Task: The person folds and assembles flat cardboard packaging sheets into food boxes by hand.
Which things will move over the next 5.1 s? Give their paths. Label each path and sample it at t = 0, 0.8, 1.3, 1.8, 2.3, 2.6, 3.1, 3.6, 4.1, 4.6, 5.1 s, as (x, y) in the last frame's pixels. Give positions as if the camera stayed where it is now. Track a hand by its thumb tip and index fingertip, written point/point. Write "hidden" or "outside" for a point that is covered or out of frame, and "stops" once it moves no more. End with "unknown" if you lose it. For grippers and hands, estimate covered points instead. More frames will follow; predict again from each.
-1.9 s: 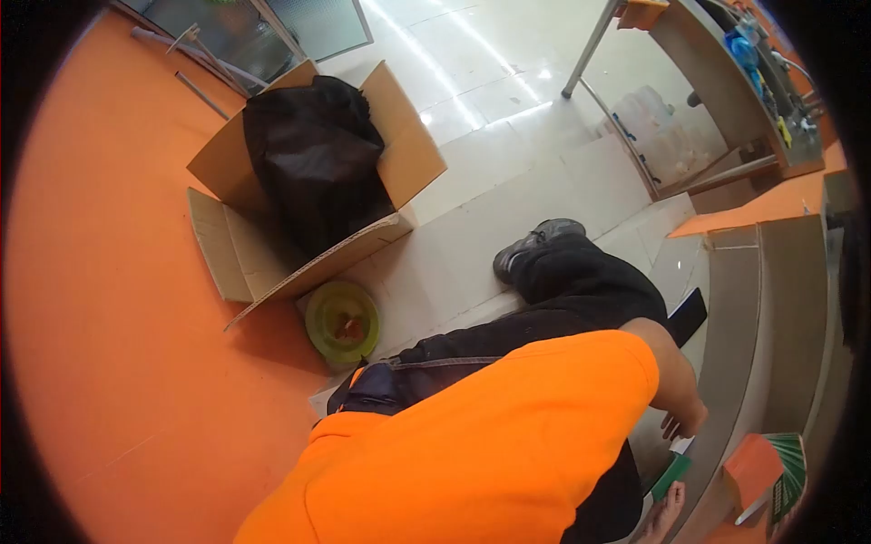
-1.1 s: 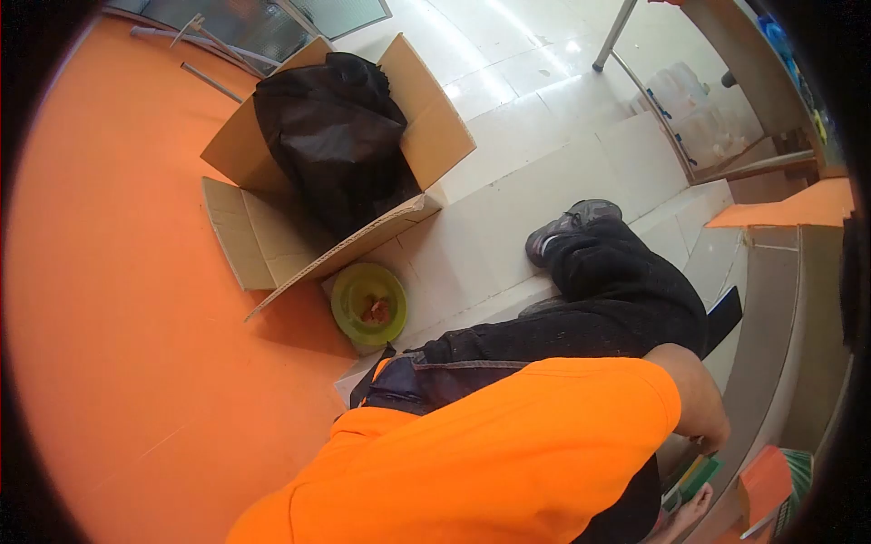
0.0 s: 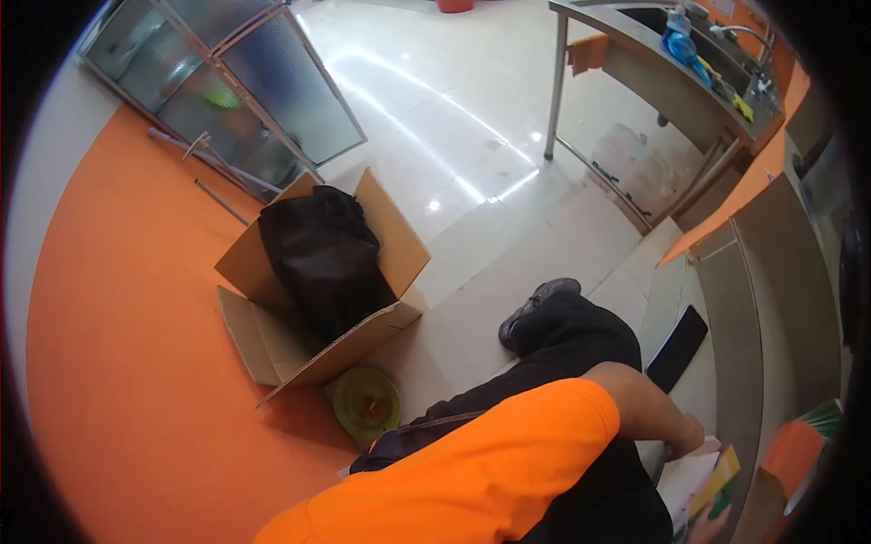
printed orange, green and yellow cardboard box blank: (705, 483) (809, 387) (792, 354) (784, 346) (773, 368) (775, 384) (761, 378) (765, 347) (779, 346) (821, 293) (825, 273)
left hand: (665, 459)/(676, 450) (789, 417)/(811, 344) (784, 400)/(813, 323) (786, 375)/(802, 344) (776, 380)/(789, 362) (775, 374)/(781, 369) (787, 269)/(771, 285) (776, 326)/(779, 307) (768, 370)/(780, 323) (778, 290)/(777, 285) (779, 277)/(777, 270)
right hand: (716, 497)/(724, 491) (833, 384)/(831, 371) (783, 382)/(783, 365) (786, 385)/(800, 369) (787, 397)/(793, 381) (790, 397)/(794, 382) (761, 408)/(786, 381) (780, 383)/(780, 373) (758, 388)/(783, 368) (790, 382)/(779, 372) (783, 398)/(785, 367)

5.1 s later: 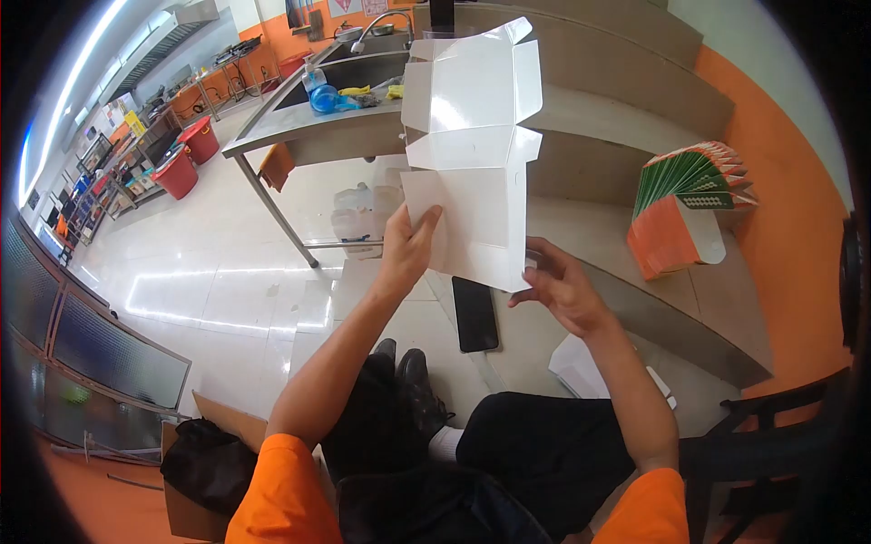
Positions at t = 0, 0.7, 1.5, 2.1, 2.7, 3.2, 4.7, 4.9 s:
printed orange, green and yellow cardboard box blank: (471, 150) (549, 169) (529, 172) (544, 206) (514, 228) (507, 233) (500, 257) (479, 237)
left hand: (438, 207)/(440, 200) (476, 238)/(480, 242) (493, 269)/(501, 264) (483, 300)/(490, 280) (473, 233)/(487, 236) (472, 230)/(479, 237) (508, 248)/(509, 252) (490, 230)/(500, 233)
right hand: (527, 266)/(512, 244) (544, 239)/(544, 261) (533, 249)/(523, 262) (597, 216)/(573, 215) (556, 236)/(542, 231) (576, 232)/(528, 231) (518, 259)/(519, 251) (494, 291)/(518, 258)

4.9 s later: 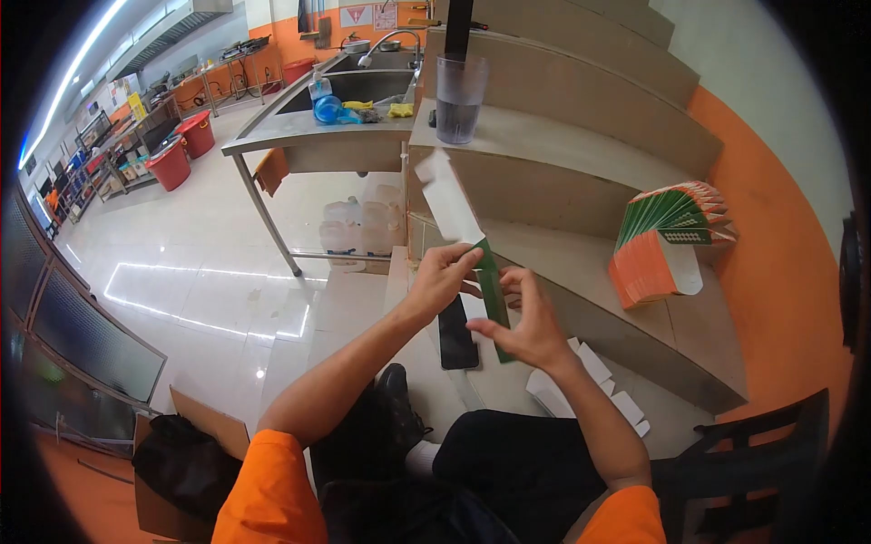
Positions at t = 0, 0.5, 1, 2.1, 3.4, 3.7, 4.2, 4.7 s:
printed orange, green and yellow cardboard box blank: (472, 258) (464, 245) (467, 284) (465, 277) (490, 270) (481, 264) (524, 232) (461, 254)
left hand: (483, 253)/(491, 257) (499, 274)/(506, 270) (478, 250)/(470, 280) (496, 291)/(503, 280) (504, 282)/(511, 259) (528, 359)/(508, 306) (499, 299)/(495, 298) (503, 299)/(494, 300)
right hand: (483, 309)/(507, 281) (519, 284)/(522, 277) (511, 293)/(511, 286) (517, 284)/(517, 283) (513, 290)/(527, 268) (520, 277)/(525, 291) (543, 264)/(549, 283) (514, 290)/(517, 288)

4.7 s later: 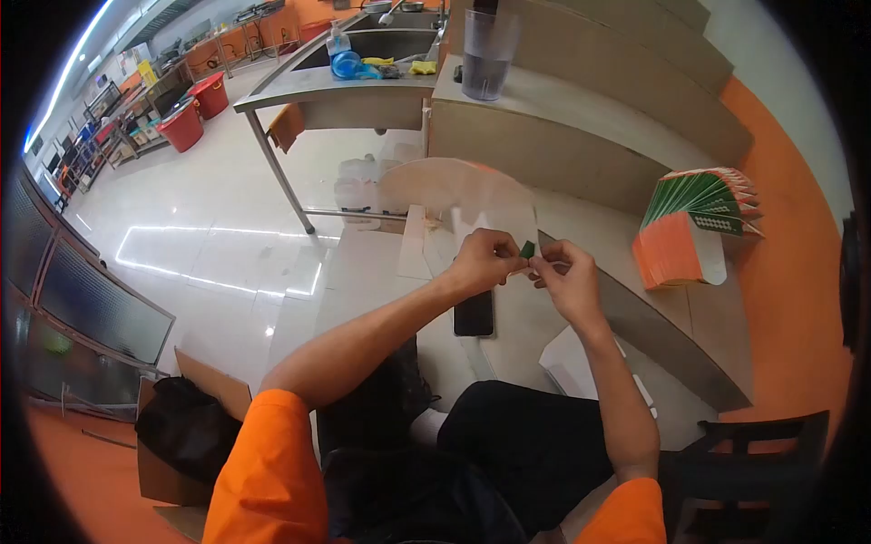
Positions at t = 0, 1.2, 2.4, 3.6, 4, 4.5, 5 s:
printed orange, green and yellow cardboard box blank: (483, 215) (465, 247) (478, 247) (475, 240) (482, 226) (500, 214) (499, 212)
left hand: (526, 265)/(516, 265) (527, 272)/(526, 263) (538, 269)/(534, 261) (535, 260)/(533, 257) (532, 254)/(532, 249) (532, 248)/(535, 245) (523, 220)/(519, 219)
right hand: (538, 257)/(540, 255) (535, 260)/(540, 256) (546, 257)/(547, 254) (542, 256)/(541, 249) (540, 260)/(539, 248) (538, 262)/(553, 223) (537, 259)/(559, 213)

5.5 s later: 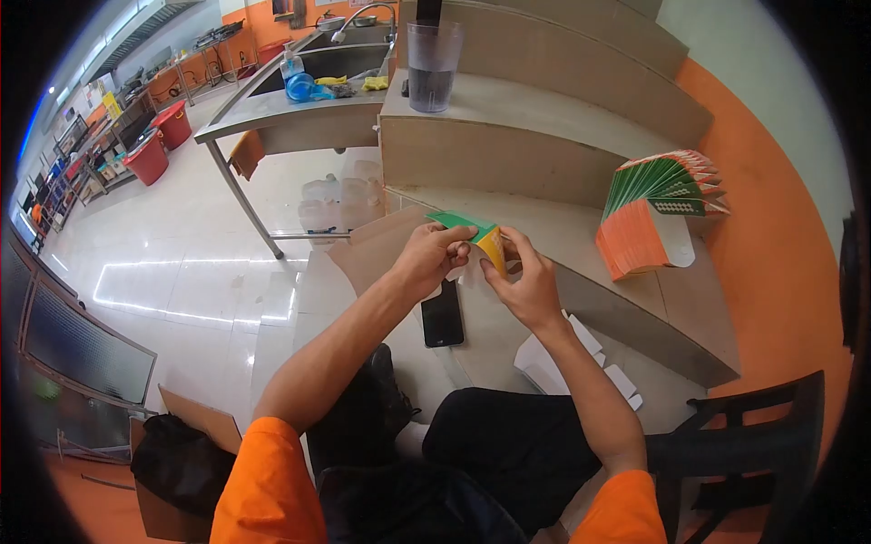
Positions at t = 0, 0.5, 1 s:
printed orange, green and yellow cardboard box blank: (442, 231) (449, 249) (467, 266)
left hand: (470, 226)/(469, 229) (505, 301)/(505, 285) (479, 230)/(490, 235)
right hand: (487, 264)/(503, 229) (518, 234)/(529, 237) (490, 261)/(505, 243)

